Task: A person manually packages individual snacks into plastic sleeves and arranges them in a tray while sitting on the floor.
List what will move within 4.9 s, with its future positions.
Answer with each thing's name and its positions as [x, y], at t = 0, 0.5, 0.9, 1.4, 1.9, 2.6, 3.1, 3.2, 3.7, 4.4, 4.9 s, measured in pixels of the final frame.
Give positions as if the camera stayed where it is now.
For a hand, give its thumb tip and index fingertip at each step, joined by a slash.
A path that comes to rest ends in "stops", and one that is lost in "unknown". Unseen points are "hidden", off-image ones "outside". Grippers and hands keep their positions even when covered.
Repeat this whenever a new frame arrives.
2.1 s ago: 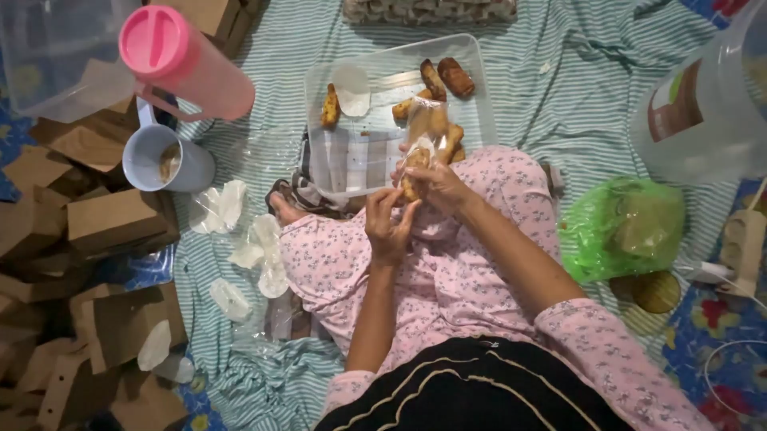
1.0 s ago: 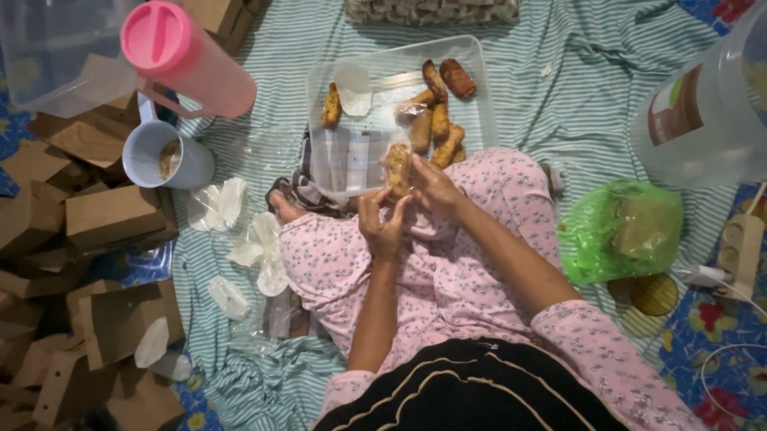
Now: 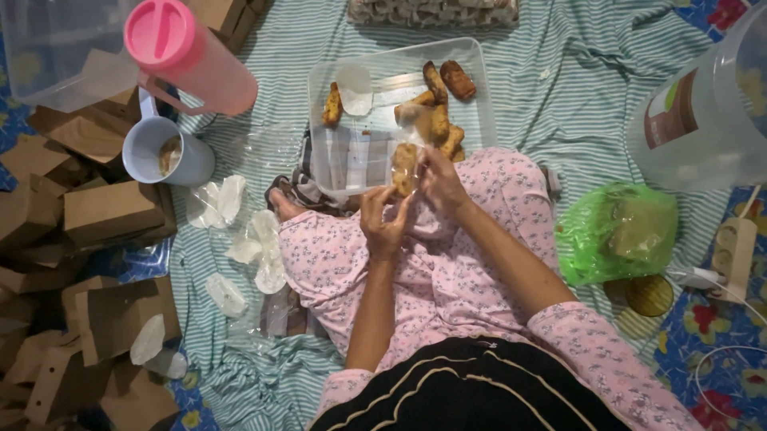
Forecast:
fried snack roll in clear plastic sleeve: [405, 168] [419, 171] [422, 172] [417, 168] [411, 162] [403, 161] [413, 159] [414, 155] [388, 153] [378, 143] [379, 144]
left hand: [411, 196]/[395, 187] [416, 201]/[404, 191] [410, 200]/[405, 196] [412, 200]/[399, 192] [404, 197]/[398, 206] [400, 195]/[389, 187] [409, 201]/[403, 196] [420, 213]/[403, 191] [371, 130]/[371, 127] [357, 130]/[360, 135] [353, 130]/[358, 137]
right hand: [427, 146]/[418, 156] [426, 141]/[408, 138] [414, 158]/[411, 139] [402, 171]/[399, 150] [392, 184]/[389, 171] [415, 207]/[388, 167] [431, 139]/[397, 156] [421, 128]/[407, 139] [355, 131]/[387, 142] [388, 130]/[390, 126] [391, 130]/[397, 126]

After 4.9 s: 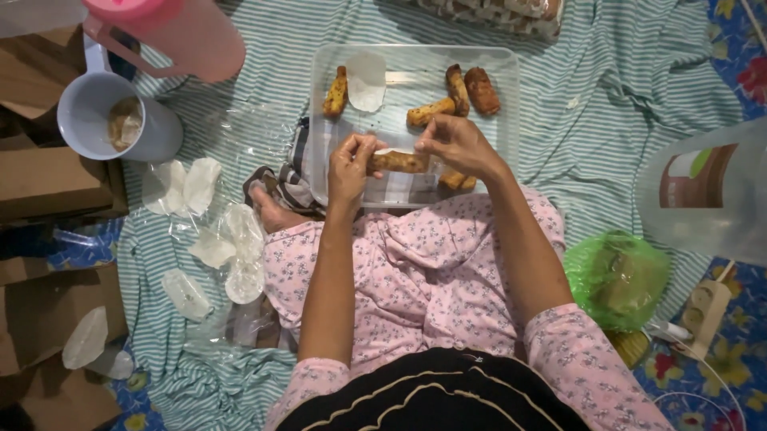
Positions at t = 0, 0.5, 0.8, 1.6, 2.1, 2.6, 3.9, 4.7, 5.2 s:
fried snack roll in clear plastic sleeve: [399, 160] [399, 163] [399, 163] [398, 161] [400, 159] [401, 154] [395, 155] [380, 145] [381, 144]
left hand: [371, 139]/[375, 147] [372, 141]/[373, 152] [370, 143]/[371, 155] [369, 142]/[367, 157] [369, 151]/[364, 163] [367, 139]/[375, 142] [401, 171]/[383, 136] [387, 156]/[365, 133] [385, 154]/[365, 132]
right hand: [416, 149]/[422, 145] [413, 153]/[421, 143] [411, 153]/[420, 131] [423, 148]/[429, 125] [425, 147]/[428, 123] [428, 139]/[430, 112] [420, 140]/[417, 115] [435, 122]/[443, 105] [453, 105]/[463, 89]

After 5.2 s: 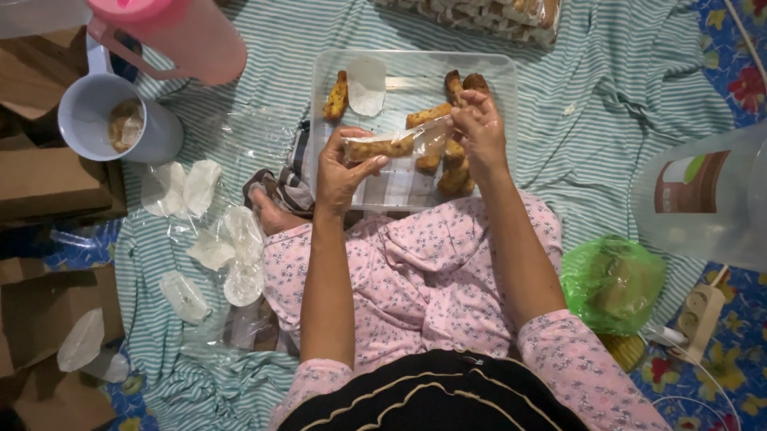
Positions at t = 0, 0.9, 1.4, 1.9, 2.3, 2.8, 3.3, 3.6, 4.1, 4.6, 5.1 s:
fried snack roll in clear plastic sleeve: [382, 147] [379, 150] [400, 163] stops
left hand: [387, 157]/[367, 135] [382, 157]/[365, 134] [394, 171]/[383, 135] [377, 145]/[379, 137] [376, 144]/[382, 133] [386, 150]/[387, 138] [387, 151]/[388, 140] [387, 151]/[388, 141] [384, 146]/[390, 141] [383, 143]/[389, 144] [378, 141]/[388, 152]
right hand: [454, 110]/[464, 94] [429, 121]/[438, 121] [395, 165]/[381, 153] [388, 180]/[385, 161] [391, 184]/[391, 161] [391, 187]/[396, 167] [388, 189]/[393, 170] [388, 196]/[393, 174] stops

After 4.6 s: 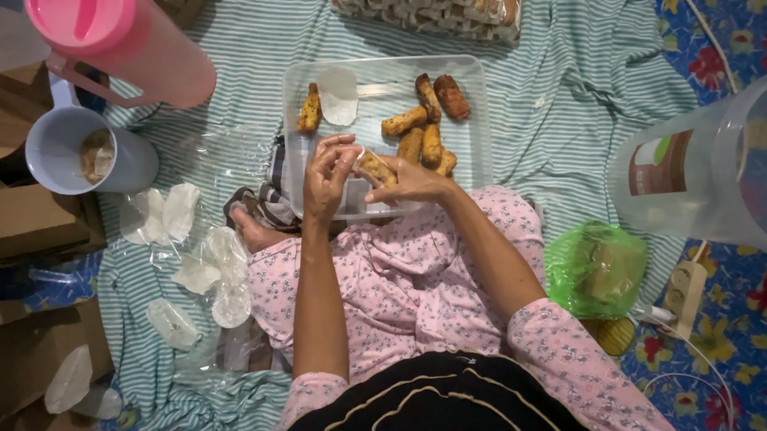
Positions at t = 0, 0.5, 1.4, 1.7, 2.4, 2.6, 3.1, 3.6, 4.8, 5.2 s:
fried snack roll in clear plastic sleeve: [376, 169] [377, 167] [383, 160] [442, 114] [392, 140] [386, 148] [382, 150] [401, 130] [413, 131] [413, 139]
left hand: [353, 153]/[361, 153] [347, 151]/[360, 161] [334, 146]/[351, 149] [314, 138]/[330, 140] [358, 151]/[357, 136] [367, 153]/[366, 133] [365, 152]/[366, 133] [361, 151]/[352, 136] [362, 152]/[357, 155] [364, 163]/[361, 154]
right hand: [367, 201]/[370, 183] [366, 200]/[371, 184] [366, 188]/[366, 170] [450, 95]/[440, 98] [425, 108]/[380, 116] [419, 121]/[387, 124] [417, 122]/[384, 124] [441, 107]/[393, 115] [443, 105]/[411, 111] [442, 111]/[411, 124]

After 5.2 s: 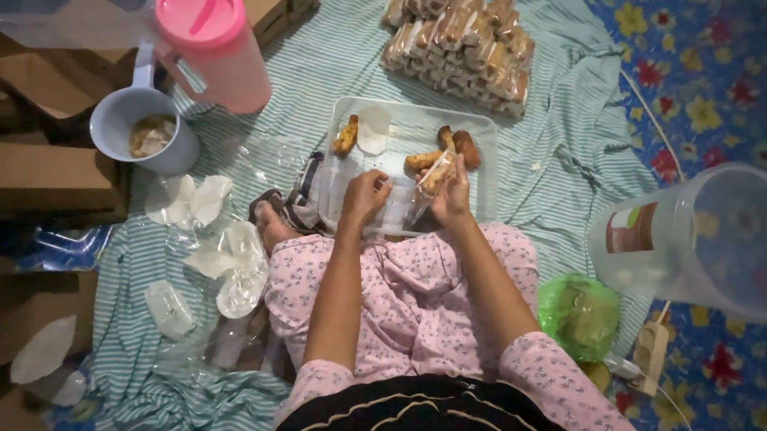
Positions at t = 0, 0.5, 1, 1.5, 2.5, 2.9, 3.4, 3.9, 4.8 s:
fried snack roll in clear plastic sleeve: [437, 174] [492, 158] [512, 176] [510, 173] [508, 171] [507, 170] [504, 166] [503, 164] [498, 163]
left hand: [389, 188]/[387, 180] [380, 190]/[380, 183] [382, 191]/[381, 188] [382, 194]/[380, 186] [382, 199]/[383, 198] stops
right hand: [467, 154]/[437, 161] [525, 139]/[497, 140] [541, 160]/[523, 166] [540, 156]/[519, 162] [539, 154]/[517, 157] [536, 151]/[513, 154] [532, 148]/[510, 152] [528, 145]/[506, 149] [526, 143]/[505, 149]

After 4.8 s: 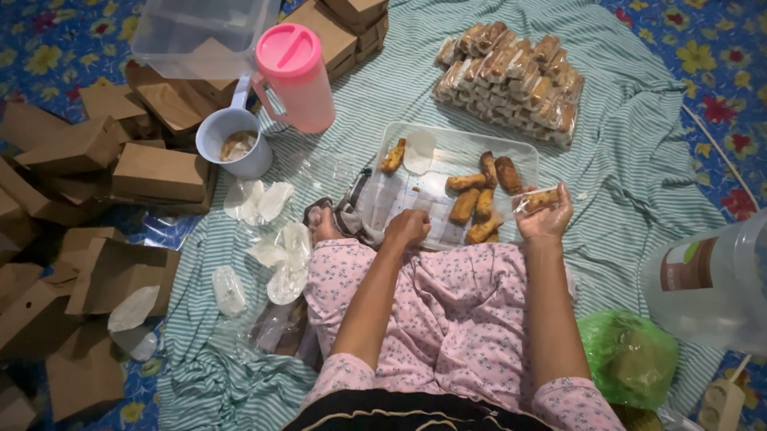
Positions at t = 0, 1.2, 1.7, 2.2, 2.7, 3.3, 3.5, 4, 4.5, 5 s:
fried snack roll in clear plastic sleeve: [538, 200] [534, 203] [532, 204] [532, 204] [532, 202] [515, 190] [505, 193] [485, 197] [479, 198] [492, 196]
left hand: [427, 226]/[426, 227] [428, 227]/[427, 227] [428, 229]/[427, 228] [428, 229]/[427, 228] [428, 229]/[427, 229] [429, 220]/[435, 207] [444, 223]/[444, 218] [460, 230]/[458, 209] [451, 223]/[450, 221] [444, 221]/[444, 222]
right hand: [565, 182]/[545, 188] [562, 182]/[544, 189] [559, 184]/[542, 191] [558, 184]/[542, 190] [559, 183]/[544, 189] [549, 179]/[518, 177] [537, 179]/[506, 180] [523, 181]/[487, 183] [511, 182]/[482, 186] [526, 185]/[496, 185]

